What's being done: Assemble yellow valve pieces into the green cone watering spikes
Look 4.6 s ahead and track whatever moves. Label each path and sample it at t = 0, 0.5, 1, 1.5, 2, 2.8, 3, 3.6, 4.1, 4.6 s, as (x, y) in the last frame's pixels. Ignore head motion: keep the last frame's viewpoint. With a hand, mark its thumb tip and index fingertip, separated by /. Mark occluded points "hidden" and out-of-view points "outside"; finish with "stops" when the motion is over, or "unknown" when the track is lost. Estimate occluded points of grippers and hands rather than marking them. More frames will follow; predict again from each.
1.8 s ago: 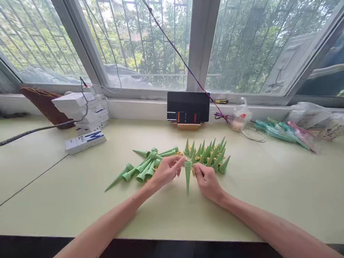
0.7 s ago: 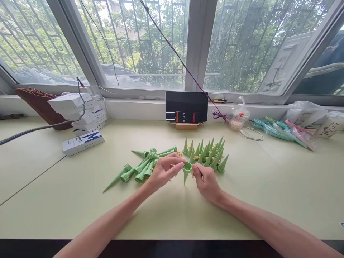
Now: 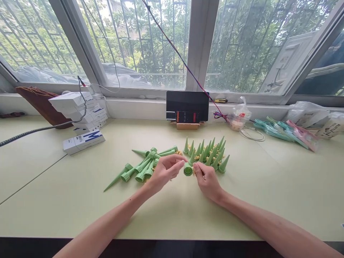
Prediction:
green cone watering spike: (189, 166) (188, 162) (190, 162) (191, 162) (189, 168) (188, 175) (189, 173) stops
left hand: (185, 163)/(187, 165) (191, 171)/(190, 182) (191, 172)/(191, 181) (189, 167)/(192, 180) (186, 161)/(182, 184) (190, 174)/(178, 180) (190, 174)/(179, 181) (190, 175)/(183, 181) (187, 172)/(188, 177) (183, 170)/(191, 167)

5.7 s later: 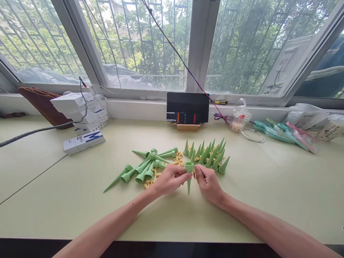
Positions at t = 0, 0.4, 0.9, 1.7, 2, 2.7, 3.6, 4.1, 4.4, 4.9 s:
left hand: (192, 174)/(182, 184) (192, 172)/(182, 187) (189, 167)/(180, 185) (190, 169)/(189, 170) (188, 170)/(191, 163) (189, 171)/(192, 165) (190, 170)/(189, 172) (189, 171)/(191, 164) stops

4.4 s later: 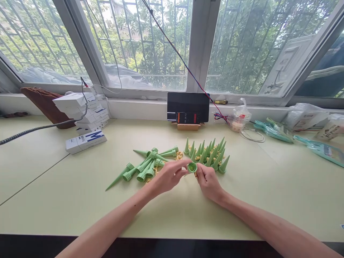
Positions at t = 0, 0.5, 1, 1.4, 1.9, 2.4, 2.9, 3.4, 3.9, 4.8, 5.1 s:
green cone watering spike: (192, 168) (191, 169) (190, 173) (190, 176) (190, 174) (192, 168) (192, 168) (190, 173) stops
left hand: (187, 170)/(193, 165) (187, 170)/(192, 165) (191, 170)/(191, 165) (191, 168)/(189, 171) (192, 169)/(190, 166) (188, 171)/(193, 166) (187, 171)/(193, 165) (192, 170)/(192, 164) (192, 168)/(188, 171) (194, 169)/(191, 165) (192, 169)/(190, 165)

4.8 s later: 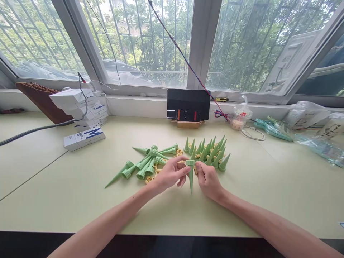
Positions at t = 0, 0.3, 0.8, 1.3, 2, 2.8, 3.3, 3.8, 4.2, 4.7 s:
green cone watering spike: (191, 173) (191, 174) (190, 173) (186, 170) (186, 166) (187, 165) (184, 165) (181, 164) (181, 161) (181, 161)
yellow valve body: (196, 170) (195, 170) (195, 169) (191, 169) (191, 166) (192, 165) (189, 161) (186, 160) (185, 155) (184, 154)
left hand: (193, 167)/(191, 163) (192, 167)/(189, 163) (192, 165)/(190, 165) (190, 167)/(190, 165) (181, 152)/(192, 165) (188, 161)/(189, 156) (187, 162)/(186, 155) (184, 162)/(184, 155) (183, 158)/(181, 152) (183, 158)/(181, 152)
right hand: (197, 164)/(200, 176) (197, 164)/(200, 175) (196, 164)/(200, 175) (191, 166)/(194, 180) (193, 163)/(199, 178) (193, 162)/(196, 173) (194, 159)/(194, 164) (193, 167)/(197, 177) (189, 170)/(202, 179) (190, 169)/(199, 178)

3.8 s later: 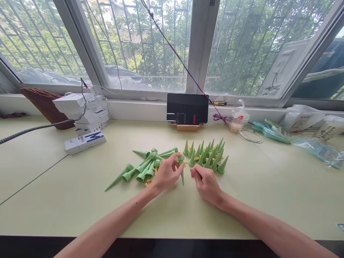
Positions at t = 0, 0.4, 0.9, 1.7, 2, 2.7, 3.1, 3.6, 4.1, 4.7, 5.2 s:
left hand: (184, 165)/(183, 158) (183, 161)/(181, 155) (183, 160)/(181, 155) (184, 159)/(182, 157) (185, 161)/(186, 162) (185, 173)/(184, 177) (183, 169)/(179, 173) (182, 167)/(179, 170) (174, 152)/(175, 151) (174, 160)/(174, 164) (174, 163)/(175, 164)
right hand: (193, 169)/(196, 179) (189, 173)/(201, 182) (190, 172)/(199, 181) (189, 176)/(184, 165) (189, 173)/(184, 169) (190, 169)/(189, 164) (191, 168)/(190, 167) (190, 171)/(188, 171) stops

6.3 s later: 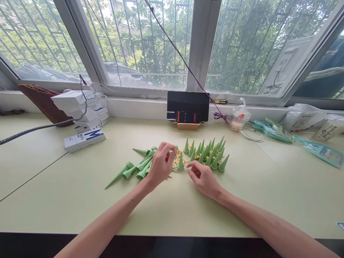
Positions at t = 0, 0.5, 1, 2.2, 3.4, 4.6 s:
small yellow valve plug: (176, 150) (187, 163) (189, 164) (193, 160) (192, 161) (189, 163)
left hand: (176, 151)/(177, 153) (186, 165)/(185, 167) (188, 166)/(186, 168) (180, 154)/(182, 155) (181, 154)/(180, 156) (182, 154)/(180, 160)
right hand: (189, 170)/(187, 171) (188, 169)/(187, 165) (187, 170)/(186, 168) (194, 161)/(194, 166) (193, 162)/(193, 165) (191, 164)/(191, 169)

